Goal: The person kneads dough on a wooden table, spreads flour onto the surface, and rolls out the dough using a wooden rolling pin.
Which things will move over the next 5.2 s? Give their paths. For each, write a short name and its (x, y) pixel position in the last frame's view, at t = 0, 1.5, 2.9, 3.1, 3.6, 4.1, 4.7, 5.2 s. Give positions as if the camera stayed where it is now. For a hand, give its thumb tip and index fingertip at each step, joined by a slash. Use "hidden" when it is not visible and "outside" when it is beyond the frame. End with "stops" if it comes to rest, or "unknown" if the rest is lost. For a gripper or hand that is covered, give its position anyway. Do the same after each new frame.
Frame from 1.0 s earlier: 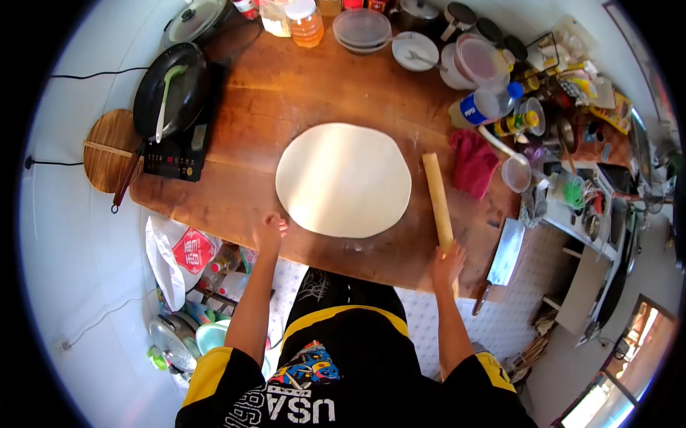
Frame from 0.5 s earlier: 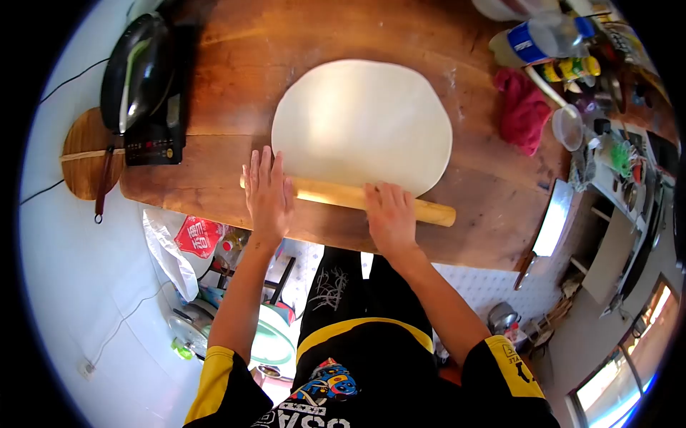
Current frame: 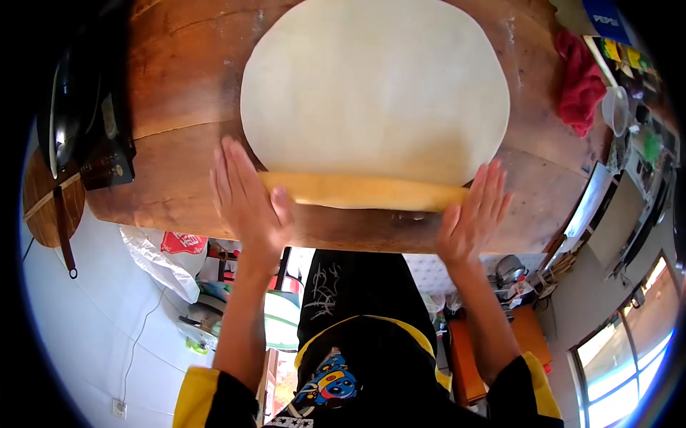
wooden rolling pin: (359, 192) (366, 157) (368, 220) (380, 202) (389, 105) (395, 125) (380, 120) (368, 184)
left hand: (273, 178)/(244, 140) (275, 111)/(231, 75) (284, 229)/(295, 206) (291, 222)/(302, 194) (266, 43)/(232, 11) (273, 89)/(246, 51) (272, 91)/(242, 47) (283, 211)/(250, 172)
right hand: (454, 192)/(486, 158) (469, 131)/(505, 101) (455, 234)/(457, 215) (468, 210)/(472, 187) (489, 84)/(520, 56) (491, 118)/(521, 97) (477, 123)/(514, 95) (436, 218)/(476, 189)

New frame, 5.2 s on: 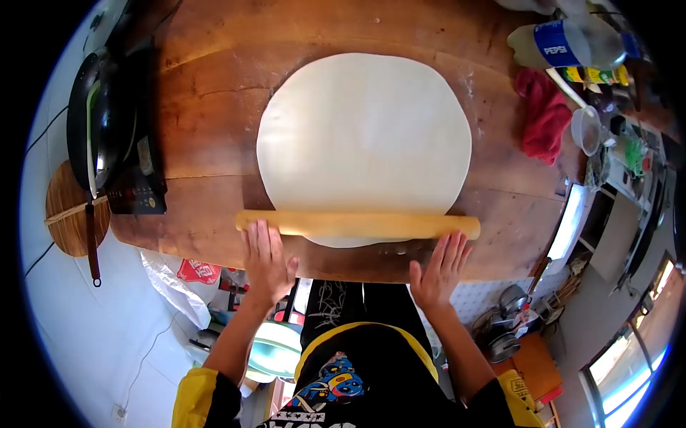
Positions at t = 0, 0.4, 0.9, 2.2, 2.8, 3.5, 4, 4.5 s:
wooden rolling pin: (358, 225) (366, 137) (367, 112) (375, 51) (376, 46) (365, 71) (363, 37) (357, 121)
left hand: (293, 246)/(268, 215) (282, 121)/(266, 87) (285, 96)/(258, 65) (337, 12)/(328, 3) (290, 14)/(284, 18) (270, 75)/(256, 48) (286, 7)/outside (270, 149)/(245, 115)
right hand: (416, 250)/(448, 225) (438, 145)/(462, 113) (429, 128)/(464, 97) (424, 30)/(447, 25) (469, 49)/(479, 46) (442, 126)/(462, 94) (439, 46)/(474, 16) (406, 189)/(437, 146)

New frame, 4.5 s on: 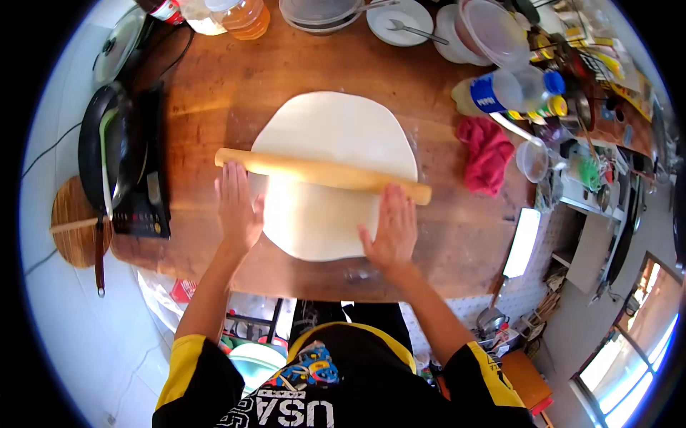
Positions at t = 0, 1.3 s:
wooden rolling pin: (324, 173) (471, 199)
left hand: (260, 192)/(241, 165) (274, 265)/(278, 265)
right hand: (361, 224)/(384, 190) (452, 259)/(472, 250)

